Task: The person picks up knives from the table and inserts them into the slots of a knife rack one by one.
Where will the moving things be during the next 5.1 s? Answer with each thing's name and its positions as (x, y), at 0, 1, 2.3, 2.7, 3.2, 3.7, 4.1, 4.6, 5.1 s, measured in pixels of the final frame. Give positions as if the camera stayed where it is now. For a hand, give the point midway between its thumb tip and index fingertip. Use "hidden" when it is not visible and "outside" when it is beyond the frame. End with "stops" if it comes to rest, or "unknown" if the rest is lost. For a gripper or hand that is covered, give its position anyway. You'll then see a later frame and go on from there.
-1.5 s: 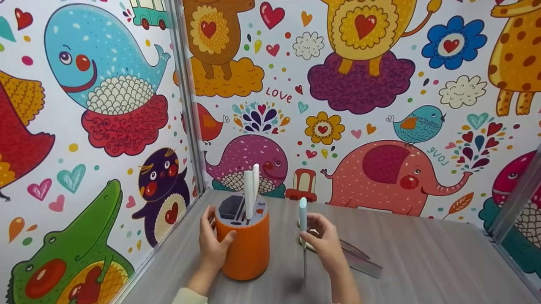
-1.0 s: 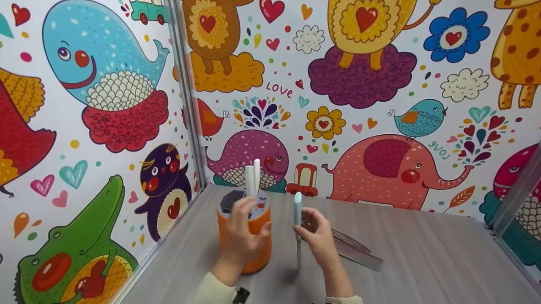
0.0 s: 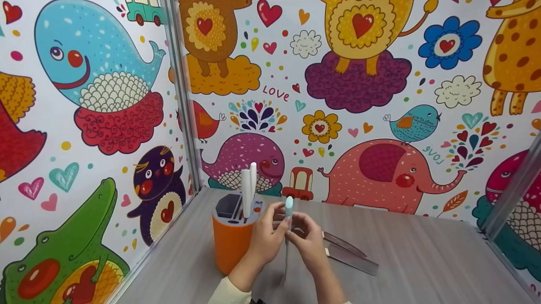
light blue-handled knife: (287, 235) (285, 234) (247, 223) (232, 221) (209, 212) (215, 201) (216, 192) (223, 187) (227, 185)
left hand: (288, 215) (288, 216) (243, 200) (220, 199) (191, 201) (203, 193) (208, 184) (221, 180) (226, 178)
right hand: (284, 225) (284, 225) (259, 243) stops

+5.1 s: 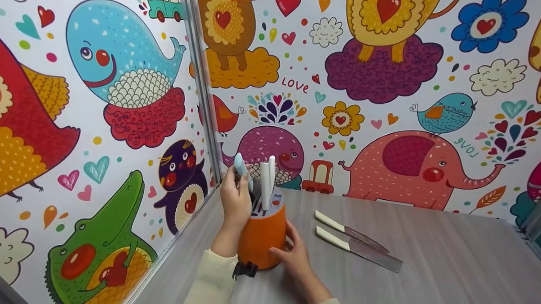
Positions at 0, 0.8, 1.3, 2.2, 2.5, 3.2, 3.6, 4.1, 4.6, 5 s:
light blue-handled knife: (246, 178) (252, 173) (255, 172) stops
left hand: (245, 171) (254, 174) (253, 175) (247, 177) (242, 183) (244, 210) (248, 216) stops
right hand: (276, 233) (278, 234) (277, 235) (277, 235) (277, 235) (277, 234) (277, 235) (280, 234) (315, 231) (320, 236)

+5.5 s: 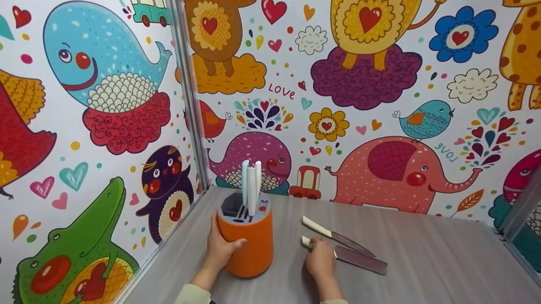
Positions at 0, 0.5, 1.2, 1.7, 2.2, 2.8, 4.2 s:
cream-handled square-tipped knife: (343, 254) (341, 257) (341, 262) (337, 253) (324, 235) (321, 234) (290, 241)
left hand: (234, 224) (233, 223) (234, 223) (234, 224) (234, 224) (234, 224) (245, 219)
right hand: (311, 250) (312, 255) (313, 245) (315, 233) (318, 222) (318, 217) (286, 225)

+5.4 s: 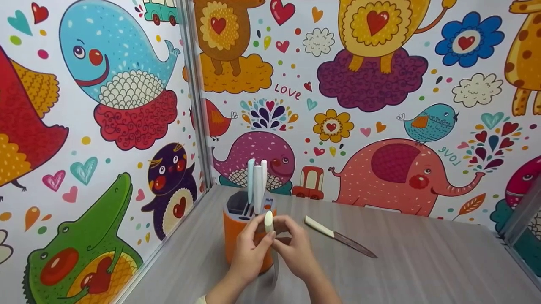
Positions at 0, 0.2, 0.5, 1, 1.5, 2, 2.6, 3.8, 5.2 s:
cream-handled square-tipped knife: (271, 245) (270, 245) (269, 245) (266, 241) (261, 237) (257, 236) (245, 232) (219, 197) (233, 189)
left hand: (272, 225) (272, 225) (272, 225) (267, 223) (263, 221) (259, 220) (245, 214) (211, 187) (230, 179)
right hand: (265, 231) (265, 232) (265, 231) (274, 228) (275, 233) (269, 241) stops

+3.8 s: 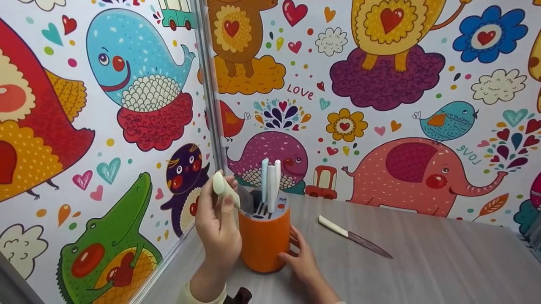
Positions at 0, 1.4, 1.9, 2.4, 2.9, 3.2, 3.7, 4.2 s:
cream-handled square-tipped knife: (235, 196) (248, 188) (254, 191) (254, 187) (260, 189) stops
left hand: (227, 187) (245, 179) (252, 185) (254, 186) (251, 199) (251, 208) stops
right hand: (283, 240) (283, 240) (283, 241) (282, 240) (282, 241) (282, 241) (285, 243) (319, 237)

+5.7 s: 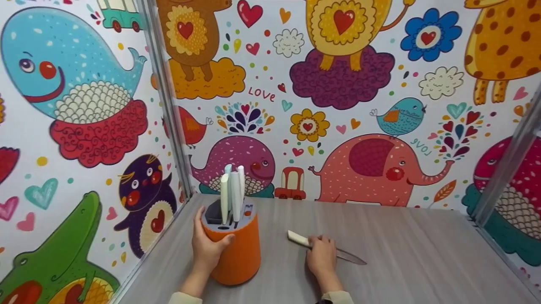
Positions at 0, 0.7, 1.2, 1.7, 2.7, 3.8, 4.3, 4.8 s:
cream-handled pointed knife: (325, 248) (319, 261) (312, 247) (299, 233) (271, 237) (248, 234) (234, 231) (211, 224)
left hand: (217, 222) (218, 221) (219, 221) (219, 221) (231, 225) (254, 227) (242, 223) (206, 211)
right hand: (307, 248) (302, 253) (295, 242) (293, 229) (266, 233) (255, 238) (256, 243) (252, 247)

